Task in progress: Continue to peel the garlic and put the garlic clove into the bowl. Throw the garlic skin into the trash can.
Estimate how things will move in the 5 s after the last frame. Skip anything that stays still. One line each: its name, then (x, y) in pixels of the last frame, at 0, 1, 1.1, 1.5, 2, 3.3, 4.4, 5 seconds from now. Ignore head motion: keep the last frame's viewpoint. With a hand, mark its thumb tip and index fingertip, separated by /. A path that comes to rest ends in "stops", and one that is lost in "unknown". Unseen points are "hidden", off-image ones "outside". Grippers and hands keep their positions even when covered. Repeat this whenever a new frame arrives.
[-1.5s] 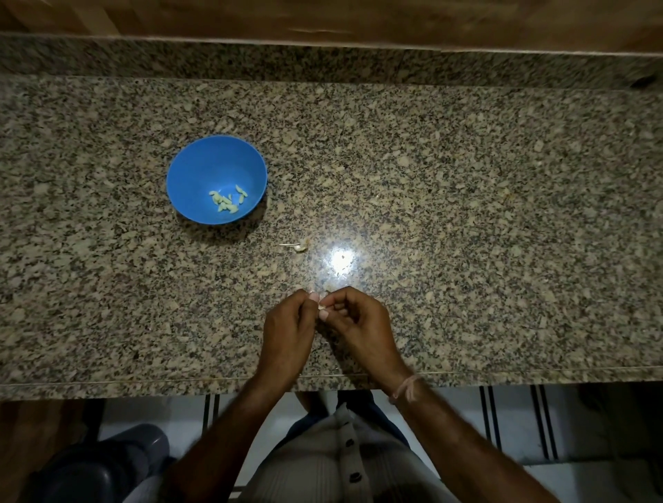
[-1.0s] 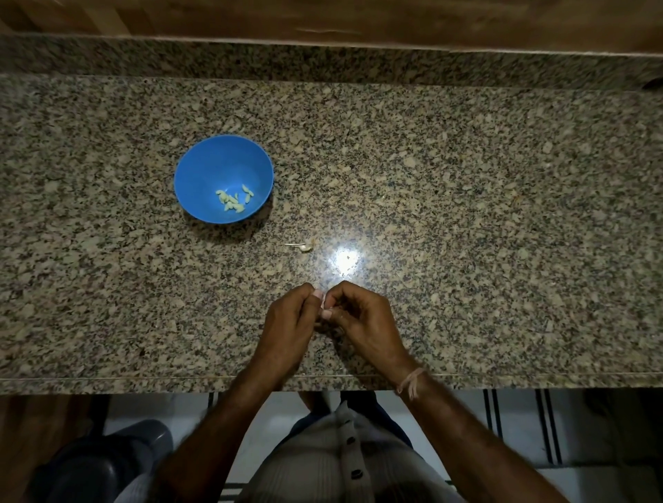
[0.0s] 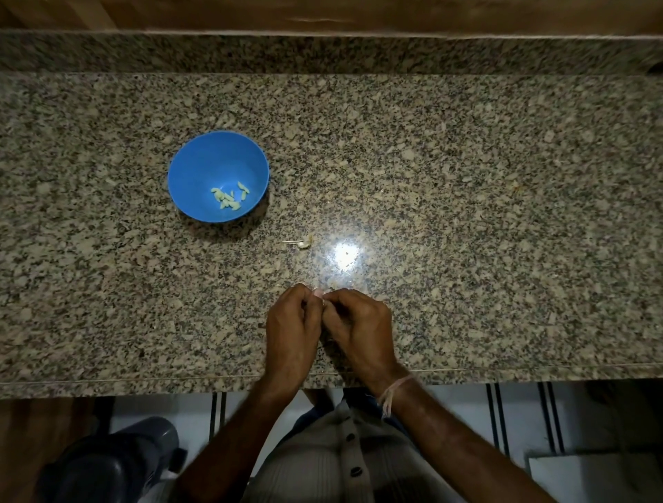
small garlic clove: (321, 298) (318, 302) (319, 301) (320, 300) (317, 303) (317, 297) (291, 330) hidden
left hand: (312, 291)/(313, 315) (307, 298)/(314, 309) (307, 300)/(314, 306) (311, 299)/(317, 301) (307, 300)/(314, 302) (310, 294)/(312, 294) (284, 329)/(288, 332) (268, 360)/(270, 358)
right hand: (325, 299)/(322, 299) (335, 297)/(328, 287) (328, 297)/(326, 293) (334, 301)/(328, 299) (328, 304)/(326, 304) (330, 298)/(327, 292) (311, 322)/(305, 308) (296, 340)/(297, 350)

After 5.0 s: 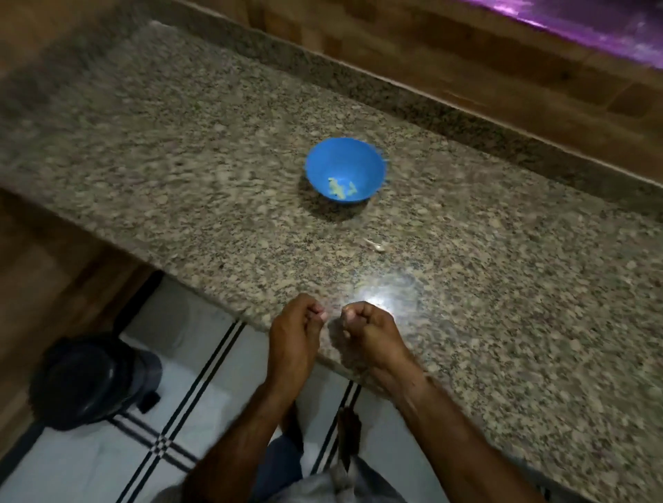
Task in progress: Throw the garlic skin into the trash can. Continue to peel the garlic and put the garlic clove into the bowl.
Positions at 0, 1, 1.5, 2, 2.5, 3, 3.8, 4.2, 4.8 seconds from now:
garlic stalk with root base: (377, 246) (377, 246) (377, 246) (377, 246) (377, 246) (377, 246) (377, 246) (383, 248) (387, 264)
left hand: (317, 316)/(321, 313) outside (69, 398)/(75, 396) (48, 380)/(56, 383) (14, 398)/(17, 374) (283, 311)/(287, 292) (348, 180)/(349, 180) (383, 249)/(391, 235) (385, 256)/(389, 255)
right hand: (344, 313)/(343, 320) (2, 411)/outside unknown

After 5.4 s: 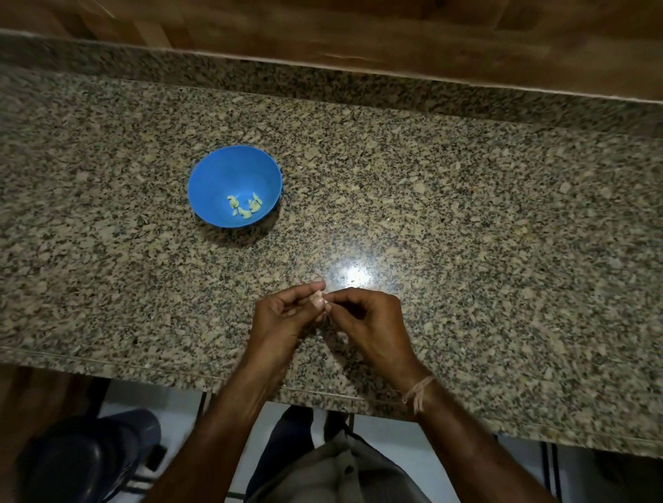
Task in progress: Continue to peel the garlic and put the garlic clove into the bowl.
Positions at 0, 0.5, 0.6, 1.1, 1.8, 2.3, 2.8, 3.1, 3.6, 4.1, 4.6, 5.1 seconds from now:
garlic stalk with root base: (322, 302) (308, 303) (301, 298) (298, 290) stops
small garlic clove: (327, 306) (344, 300) (345, 305) (341, 334) (333, 333) (327, 333) (325, 332) (324, 327) stops
left hand: (322, 301)/(323, 283) (309, 285)/(306, 286) (310, 281)/(300, 283) (318, 339)/(313, 329) (318, 338)/(314, 330) (324, 327)/(327, 339) (322, 319)/(325, 340) (319, 316)/(319, 335) (317, 315)/(319, 337) (318, 307)/(324, 332) (313, 318)/(317, 323) (318, 320)/(325, 332)
right hand: (328, 304)/(324, 296) (349, 299)/(344, 298) (348, 305)/(344, 306) (343, 331)/(346, 339) (349, 344)/(343, 342) (332, 339)/(331, 338) (330, 330)/(337, 342) (329, 323)/(334, 338) (332, 321)/(338, 342) (330, 315)/(331, 334) (332, 321)/(329, 325) (335, 312)/(337, 329)

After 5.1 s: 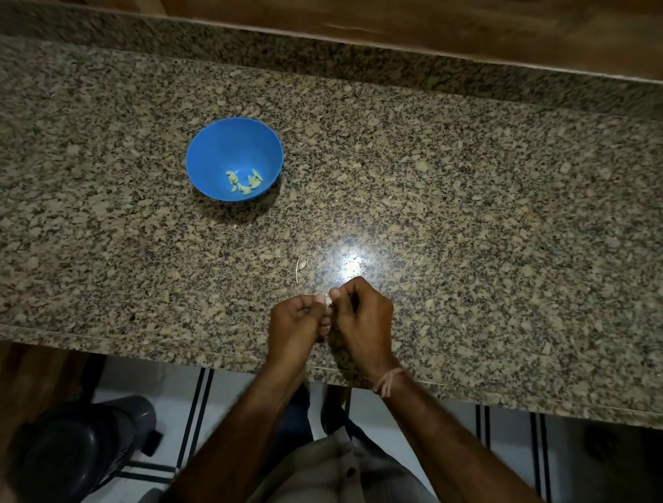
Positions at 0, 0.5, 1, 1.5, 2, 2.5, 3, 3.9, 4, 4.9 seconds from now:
small garlic clove: (326, 301) (320, 294) (324, 303) (321, 299) (313, 298) (304, 300) (308, 293) (307, 289) (304, 290) (305, 295)
left hand: (321, 295)/(328, 307) (317, 295)/(319, 292) (319, 305)/(322, 303) (303, 291)/(308, 295) (306, 299)/(310, 301) (297, 300)/(303, 303) (300, 293)/(307, 287) (298, 284)/(300, 300) (296, 285)/(299, 306) (299, 280)/(307, 304)
right hand: (338, 288)/(340, 303) (328, 296)/(322, 290) (331, 303)/(329, 300) (326, 306)/(324, 295) (317, 300)/(317, 296) (310, 299)/(310, 296) (315, 283)/(312, 299) (309, 283)/(311, 305) (306, 276)/(312, 307) (315, 285)/(314, 297)

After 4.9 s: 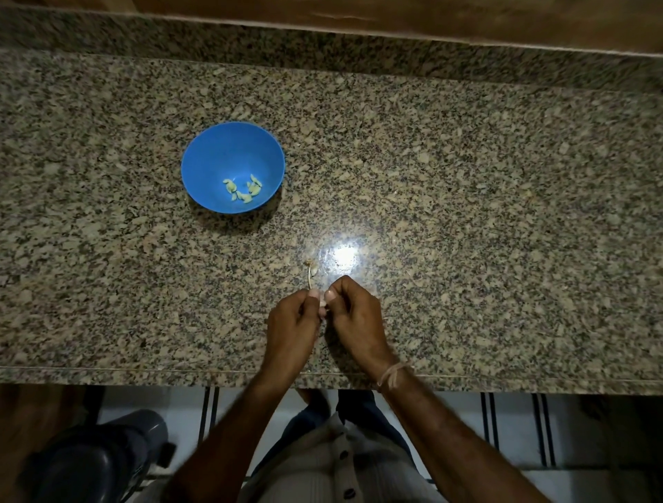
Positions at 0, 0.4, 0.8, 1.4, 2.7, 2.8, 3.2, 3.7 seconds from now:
small garlic clove: (322, 303) (317, 296) (317, 300) (319, 298) (279, 292) (270, 293) stops
left hand: (315, 289)/(325, 312) (307, 284)/(319, 309) (310, 283)/(318, 309) (311, 293)/(317, 308) (277, 295)/(278, 299) (270, 293)/(270, 299) (335, 333)/(320, 310) (339, 312)/(345, 325)
right hand: (331, 291)/(331, 305) (337, 296)/(325, 298) (326, 298)/(319, 299) (326, 296)/(321, 301) (338, 291)/(334, 277) (349, 291)/(342, 277) (354, 295)/(341, 276) (380, 309)/(379, 282)

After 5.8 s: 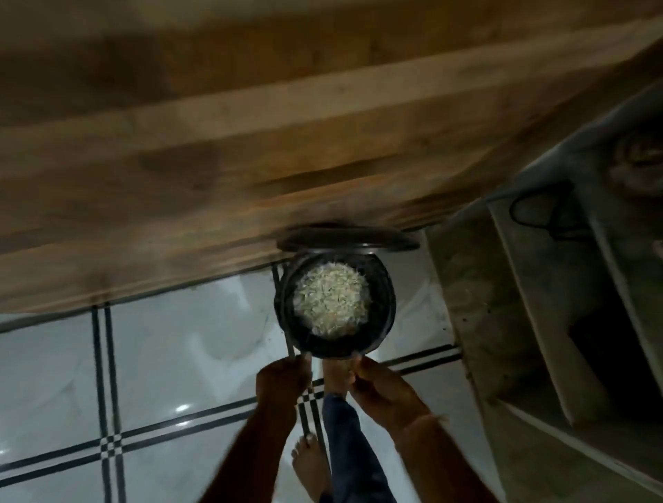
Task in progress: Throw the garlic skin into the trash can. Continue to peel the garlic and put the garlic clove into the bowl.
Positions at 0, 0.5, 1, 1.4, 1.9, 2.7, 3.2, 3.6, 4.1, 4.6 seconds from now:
right hand: (341, 360)/(342, 363) (347, 313)/(345, 311) (367, 289)/(340, 291) outside/(569, 494) unknown

